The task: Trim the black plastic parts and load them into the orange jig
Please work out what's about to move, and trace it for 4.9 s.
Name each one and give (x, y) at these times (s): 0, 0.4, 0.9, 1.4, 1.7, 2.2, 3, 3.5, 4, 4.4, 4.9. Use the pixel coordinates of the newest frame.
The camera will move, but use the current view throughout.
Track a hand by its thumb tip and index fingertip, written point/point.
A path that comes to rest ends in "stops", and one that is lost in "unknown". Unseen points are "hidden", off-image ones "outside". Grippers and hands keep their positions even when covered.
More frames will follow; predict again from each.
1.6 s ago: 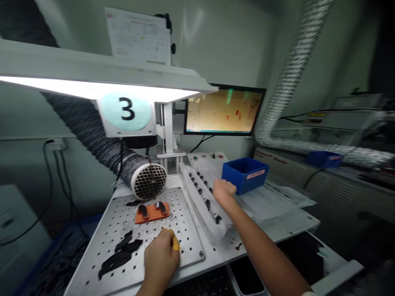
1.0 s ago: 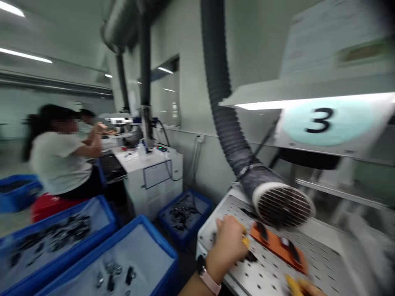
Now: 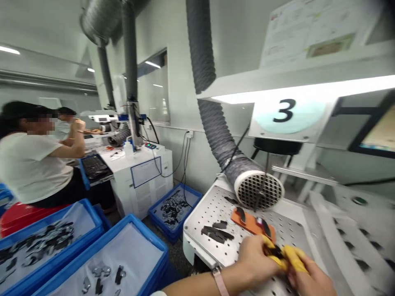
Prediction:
curved black plastic part: (276, 252) (276, 256) (272, 250) (281, 258) (281, 258) (282, 254) (279, 253) (278, 253) (278, 252) (277, 251) (275, 248)
left hand: (290, 268)/(281, 256) (278, 268)/(282, 260) (277, 266)/(279, 256) (271, 238)/(275, 262) (278, 242)/(279, 270) (282, 261)/(279, 270) (284, 266)/(280, 272) (279, 269)/(278, 272) (277, 268)/(278, 272) (278, 266)/(277, 271) (279, 265)/(279, 269)

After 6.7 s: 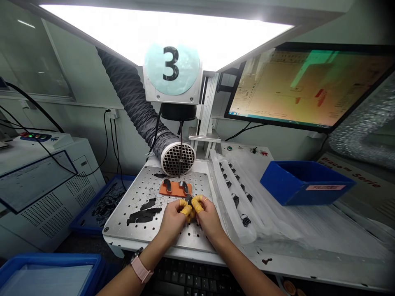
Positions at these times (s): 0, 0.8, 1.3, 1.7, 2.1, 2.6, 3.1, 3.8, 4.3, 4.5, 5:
left hand: (190, 210)/(190, 214) (190, 211)/(190, 214) (190, 211)/(190, 214) (191, 211)/(191, 214) (191, 210)/(191, 213) (191, 210)/(190, 214) (187, 202)/(187, 214) (193, 208)/(193, 214) (192, 211)/(192, 213) stops
right hand: (192, 202)/(193, 205) (193, 202)/(194, 206) (193, 202)/(193, 205) (192, 201)/(194, 206) (192, 202)/(194, 206) (192, 202)/(194, 206) (194, 199)/(195, 206) (198, 196)/(197, 206) (194, 199)/(194, 206) stops

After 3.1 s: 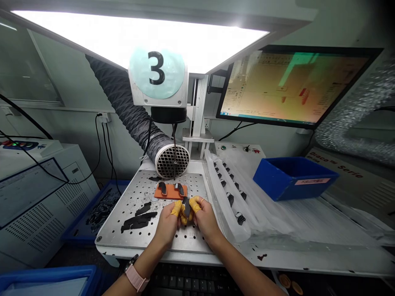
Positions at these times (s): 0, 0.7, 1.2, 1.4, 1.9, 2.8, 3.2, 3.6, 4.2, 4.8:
left hand: (182, 204)/(183, 216) (189, 209)/(188, 215) (188, 212)/(188, 215) stops

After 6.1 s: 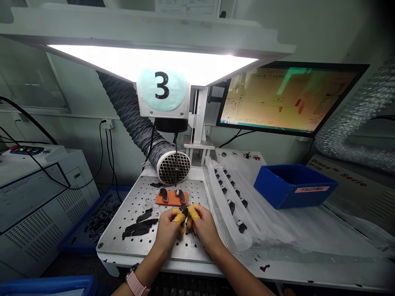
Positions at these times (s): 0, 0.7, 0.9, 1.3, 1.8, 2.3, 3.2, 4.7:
curved black plastic part: (185, 211) (181, 207) (178, 197) (181, 201) (185, 185) (178, 193) stops
left hand: (185, 216)/(183, 223) (180, 215)/(178, 220) (178, 209)/(180, 209) (186, 208)/(187, 210) (181, 209)/(186, 219) (186, 213)/(190, 224) (184, 212)/(186, 223) (183, 208)/(185, 223)
right hand: (189, 209)/(189, 215) (189, 209)/(185, 212) (186, 198)/(184, 196) (185, 200)/(181, 201) (185, 189)/(186, 180) (182, 195)/(180, 188) (184, 196)/(179, 187) (185, 200)/(177, 189)

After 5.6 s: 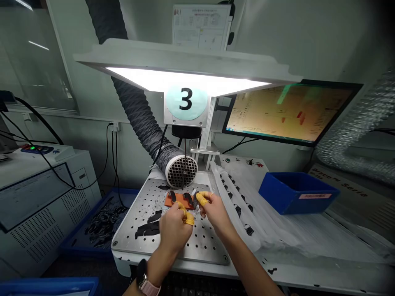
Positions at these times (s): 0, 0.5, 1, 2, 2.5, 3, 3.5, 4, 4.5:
blue plastic bin: (297, 192) (297, 192) (297, 192) (297, 192) (297, 192) (297, 192) (298, 196) (346, 179) (338, 196)
patterned black plastic part: (196, 197) (205, 150) (209, 154) (222, 155) (262, 213) (265, 222) (268, 232) hidden hidden
curved black plastic part: hidden hidden hidden (204, 223) (204, 224) (205, 224) (210, 230) hidden hidden
white pleated foam sheet: (275, 220) (275, 220) (275, 220) (275, 220) (275, 220) (275, 220) (275, 220) (300, 219) (295, 221)
right hand: (195, 194)/(198, 200) (216, 150)/(212, 150) (215, 156)/(220, 149) (238, 159)/(238, 152) (275, 213)/(270, 210) unknown

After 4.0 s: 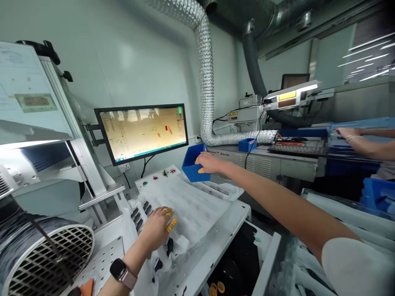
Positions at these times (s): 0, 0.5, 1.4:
blue plastic bin: (196, 163) (202, 173) (199, 173)
left hand: (175, 219)/(176, 218) (161, 210)/(163, 212) (152, 202)/(156, 204)
right hand: (200, 172)/(198, 170) (221, 171)/(211, 172) (169, 233)/(174, 234)

